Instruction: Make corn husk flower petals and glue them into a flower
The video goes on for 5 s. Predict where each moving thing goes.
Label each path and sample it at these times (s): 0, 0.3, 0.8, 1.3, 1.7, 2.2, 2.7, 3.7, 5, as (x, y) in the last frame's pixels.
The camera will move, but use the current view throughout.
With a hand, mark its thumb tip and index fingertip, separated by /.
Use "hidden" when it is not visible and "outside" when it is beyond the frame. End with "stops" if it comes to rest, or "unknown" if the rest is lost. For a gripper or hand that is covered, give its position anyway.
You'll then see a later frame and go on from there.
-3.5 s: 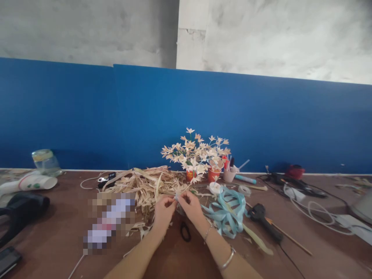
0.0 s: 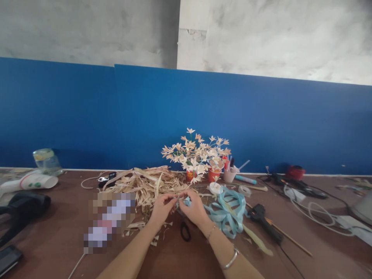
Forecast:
small corn husk flower on a stem: (177, 198) (177, 199) (177, 201) (178, 201) (178, 201) (179, 202) stops
left hand: (178, 199)/(178, 198) (178, 199)/(177, 201) (177, 199)/(177, 204) (179, 201)/(180, 199) (179, 200)/(178, 204) (180, 201)/(179, 202) (183, 205)/(182, 206) (182, 204)/(181, 207) (180, 202)/(179, 205)
right hand: (182, 201)/(180, 198) (182, 197)/(181, 198) (181, 204)/(178, 199) (183, 204)/(181, 204) (182, 205)/(180, 199) (184, 203)/(181, 204) (186, 209)/(185, 211) (185, 208)/(184, 210) (184, 204)/(182, 206)

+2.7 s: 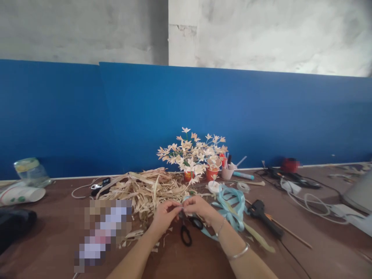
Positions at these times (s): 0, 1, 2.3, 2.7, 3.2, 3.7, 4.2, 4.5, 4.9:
left hand: (182, 207)/(181, 208) (181, 206)/(180, 209) (179, 204)/(178, 207) (180, 206)/(180, 207) (179, 206)/(174, 205) (178, 203)/(178, 206) (178, 203)/(175, 208) (180, 207)/(177, 209) (183, 207)/(182, 208)
right hand: (185, 211)/(185, 214) (184, 210)/(184, 212) (183, 206)/(181, 208) (182, 209)/(182, 212) (181, 208)/(181, 210) (180, 207)/(180, 209) (183, 202)/(179, 200) (181, 205)/(176, 204) (181, 201)/(181, 205)

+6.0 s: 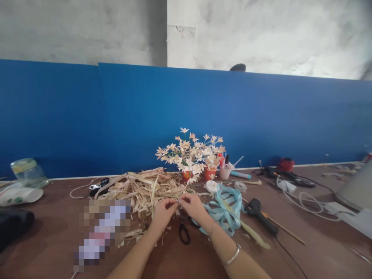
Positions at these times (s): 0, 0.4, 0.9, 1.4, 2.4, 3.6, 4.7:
light blue plastic ribbon: (224, 210) (224, 210) (217, 215) (219, 213) (226, 207) stops
black hot glue gun: (260, 215) (260, 215) (257, 211) (255, 208) (195, 209) stops
right hand: (180, 201)/(179, 205) (180, 202)/(180, 207) (221, 194)/(220, 197) (259, 215)/(261, 212) (197, 215)/(194, 214) stops

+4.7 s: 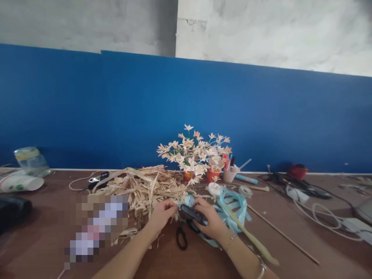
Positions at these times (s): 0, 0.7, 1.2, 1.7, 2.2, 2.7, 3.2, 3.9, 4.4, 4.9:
light blue plastic ribbon: (228, 213) (229, 213) (218, 216) (220, 218) (225, 216) stops
black hot glue gun: (194, 215) (193, 215) (215, 214) (241, 219) (264, 224) stops
right hand: (198, 220)/(195, 219) (197, 221)/(195, 219) (209, 203)/(212, 200) unknown

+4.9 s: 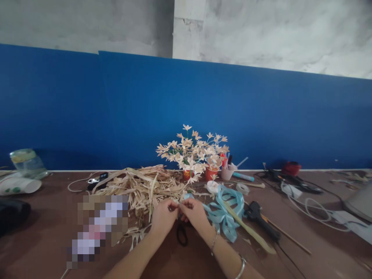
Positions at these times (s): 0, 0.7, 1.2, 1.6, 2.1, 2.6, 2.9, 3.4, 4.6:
small corn husk flower on a stem: (178, 206) (177, 206) (174, 208) (174, 207) (175, 203) (173, 201) (171, 200) (171, 201) (174, 201)
black-handled scissors: (182, 229) (182, 229) (182, 229) (183, 221) (197, 212) (199, 214) (197, 212) (195, 209) (197, 211)
left hand: (176, 208)/(178, 211) (176, 207)/(179, 208) (175, 203)/(176, 202) (177, 202)/(176, 203) (176, 199)/(174, 199) (170, 195)/(170, 194) (167, 193)/(168, 193) (168, 194)/(168, 193) (171, 196)/(171, 192)
right hand: (177, 204)/(181, 209) (179, 203)/(180, 202) (188, 204)/(193, 215) (191, 230)/(187, 218) (199, 222)/(194, 213) (196, 221)/(190, 211) (198, 221)/(192, 212) (197, 219)/(191, 213) (195, 218)/(190, 210)

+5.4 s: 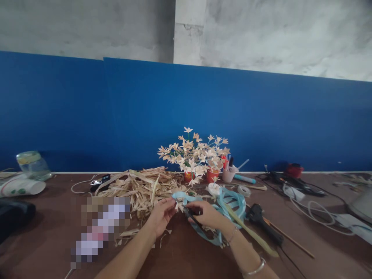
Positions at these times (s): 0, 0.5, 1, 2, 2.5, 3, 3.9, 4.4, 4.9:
small corn husk flower on a stem: (179, 206) (180, 208) (180, 208) (180, 209) (180, 210) (181, 212) (182, 216) (181, 214) (179, 212)
left hand: (176, 201)/(173, 199) (176, 202)/(173, 202) (176, 202)/(173, 203) (178, 204)/(173, 206) (178, 205)/(173, 205) (179, 206)/(174, 207) (180, 209)/(174, 209) (179, 208)/(174, 207) (176, 204)/(173, 205)
right hand: (190, 220)/(184, 210) (184, 219)/(181, 211) (184, 218)/(182, 214) (183, 219)/(180, 214) (183, 218)/(181, 215) (184, 219)/(182, 215) (184, 219)/(183, 213) (185, 217)/(185, 212) (185, 222)/(186, 216)

